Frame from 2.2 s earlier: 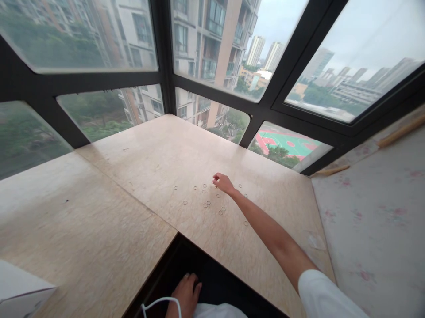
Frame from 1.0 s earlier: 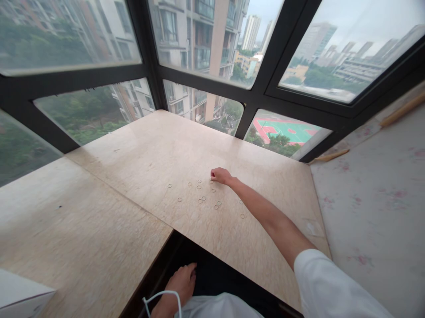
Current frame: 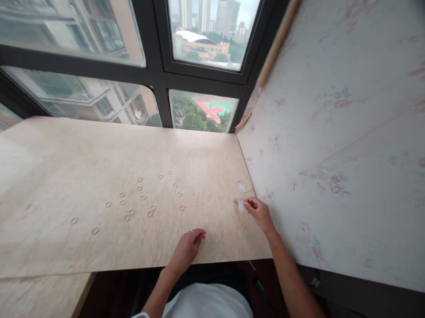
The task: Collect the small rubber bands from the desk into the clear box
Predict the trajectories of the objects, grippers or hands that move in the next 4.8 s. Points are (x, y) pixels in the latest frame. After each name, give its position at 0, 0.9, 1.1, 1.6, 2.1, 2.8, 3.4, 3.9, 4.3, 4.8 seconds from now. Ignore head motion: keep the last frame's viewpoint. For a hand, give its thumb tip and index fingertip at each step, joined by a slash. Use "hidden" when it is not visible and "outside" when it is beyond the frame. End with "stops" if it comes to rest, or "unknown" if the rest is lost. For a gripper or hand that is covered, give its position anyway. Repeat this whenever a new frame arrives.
small rubber band: (131, 213) (131, 213) (131, 213) (131, 213) (130, 212) (153, 203) (231, 203) (244, 197) hidden hidden
left hand: (201, 235)/(206, 234) (193, 226)/(197, 227) (174, 221)/(178, 218) (125, 218)/(127, 214) (127, 216)/(129, 217) (151, 199)/(149, 204) (234, 200)/(231, 201) (243, 198)/(246, 198) (227, 200)/(228, 197) (177, 223)/(179, 220)
right hand: (243, 201)/(242, 203) (224, 221)/(221, 221) (213, 234)/(209, 228) (213, 232)/(209, 227) (214, 231)/(210, 227) (214, 228)/(209, 225) (218, 223)/(215, 221) (220, 226)/(217, 226) (218, 224)/(214, 222) (200, 208)/(198, 205)

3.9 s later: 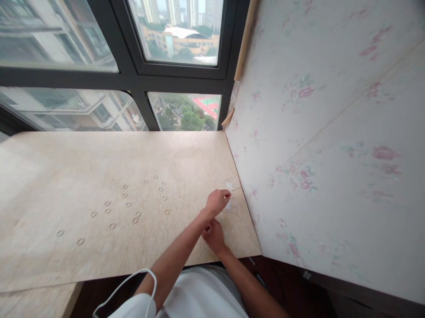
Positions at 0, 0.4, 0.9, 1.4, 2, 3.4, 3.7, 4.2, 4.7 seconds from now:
small rubber band: (164, 198) (164, 198) (164, 198) (165, 200) (173, 201) hidden hidden hidden hidden
left hand: (228, 197)/(231, 197) (210, 201)/(212, 197) (159, 228)/(163, 225) (155, 232)/(160, 230) (154, 232)/(160, 230) (140, 211)/(145, 208) (152, 195)/(156, 192) (158, 192)/(159, 194) (160, 190)/(160, 193)
right hand: (205, 228)/(202, 228) (202, 226)/(198, 224) (182, 211)/(181, 208) (163, 202)/(164, 203) (173, 205)/(172, 205) (200, 219)/(199, 219) (202, 216)/(201, 217) stops

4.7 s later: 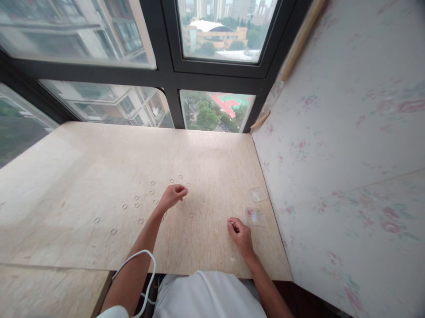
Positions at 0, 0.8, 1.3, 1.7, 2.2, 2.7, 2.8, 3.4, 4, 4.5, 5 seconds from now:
small rubber band: (187, 191) (260, 204) (257, 208) hidden hidden hidden hidden hidden hidden hidden hidden
small rubber band: (188, 184) (188, 184) (188, 184) (188, 184) (188, 185) (194, 188) (195, 185) (237, 207) (263, 214) hidden hidden
left hand: (187, 191)/(187, 194) (261, 205)/(260, 206) (256, 208)/(257, 209) (208, 223)/(211, 221) (193, 228)/(198, 230) (190, 229)/(198, 234) (190, 230)/(198, 234) (193, 229)/(198, 232) (195, 230)/(199, 232) (186, 228)/(190, 219) (161, 215)/(161, 213)
right hand: (229, 224)/(227, 224) (231, 223)/(230, 229) (232, 223)/(229, 227) (226, 219)/(223, 219) (189, 187)/(188, 185) (192, 187)/(192, 190) (193, 185)/(192, 188) (237, 208)/(236, 208) (264, 216)/(261, 211) (228, 232)/(224, 225) (225, 227)/(221, 222)

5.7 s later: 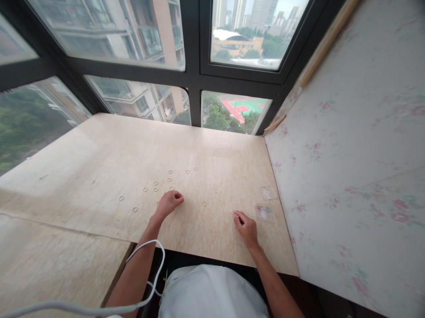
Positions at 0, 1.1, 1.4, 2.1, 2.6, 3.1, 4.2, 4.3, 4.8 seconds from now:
small rubber band: (182, 200) (269, 205) (271, 203) hidden hidden hidden hidden hidden hidden
small rubber band: (170, 172) (170, 172) (170, 172) (170, 172) (170, 172) hidden (182, 181) (182, 182) (195, 174)
left hand: (182, 199)/(182, 201) (270, 205)/(271, 205) (272, 203)/(272, 203) (202, 219)/(203, 221) (191, 223)/(196, 223) (190, 225)/(196, 227) (191, 222)/(196, 226) (191, 222)/(196, 225) (195, 226)/(198, 229)

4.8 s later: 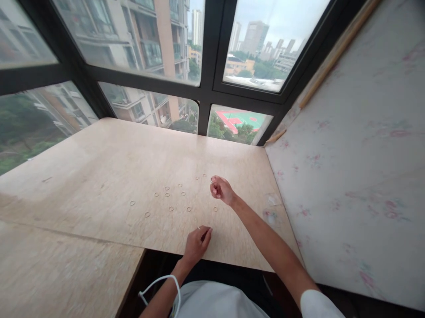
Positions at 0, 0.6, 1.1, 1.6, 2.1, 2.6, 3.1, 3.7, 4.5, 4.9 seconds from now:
small rubber band: (212, 179) (252, 207) (283, 214) (285, 213) hidden hidden hidden hidden hidden hidden
small rubber band: (132, 203) (132, 203) (132, 203) (132, 203) (132, 203) (132, 203) (132, 203) (132, 203) (144, 209) (178, 201)
left hand: (210, 230)/(212, 234) (214, 231)/(213, 233) (214, 229)/(212, 230) (214, 229)/(213, 230) (198, 220)/(198, 220) (143, 209)/(143, 205) (141, 217)/(141, 217) (131, 205)/(131, 205) (147, 207)/(144, 210) (178, 201)/(174, 201)
right hand: (212, 180)/(214, 183) (253, 206)/(252, 210) (284, 211)/(281, 211) (288, 214)/(284, 210) (251, 227)/(247, 232) (247, 228)/(252, 243) stops

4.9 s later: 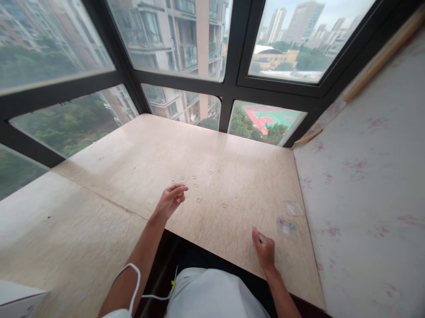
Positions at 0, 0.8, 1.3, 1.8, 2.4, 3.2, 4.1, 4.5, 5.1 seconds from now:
small rubber band: (187, 189) (267, 214) (295, 223) (297, 222) hidden hidden hidden hidden hidden
small rubber band: (198, 201) (198, 201) (198, 201) (198, 201) (198, 201) (198, 201) (204, 203) (217, 198) (250, 212)
left hand: (185, 188)/(183, 188) (265, 213)/(264, 214) (295, 222)/(293, 222) (296, 222)/(298, 222) (257, 215)/(259, 216) (204, 227)/(209, 225) (202, 224)/(207, 224) (203, 217)/(206, 218) (221, 221)/(224, 221)
right hand: (254, 231)/(260, 247) (257, 230)/(256, 247) (254, 231)/(255, 246) (253, 230)/(250, 236) (258, 229)/(255, 244) (202, 201)/(202, 199) (205, 200)/(205, 202) (218, 200)/(217, 197) (255, 209)/(256, 212)

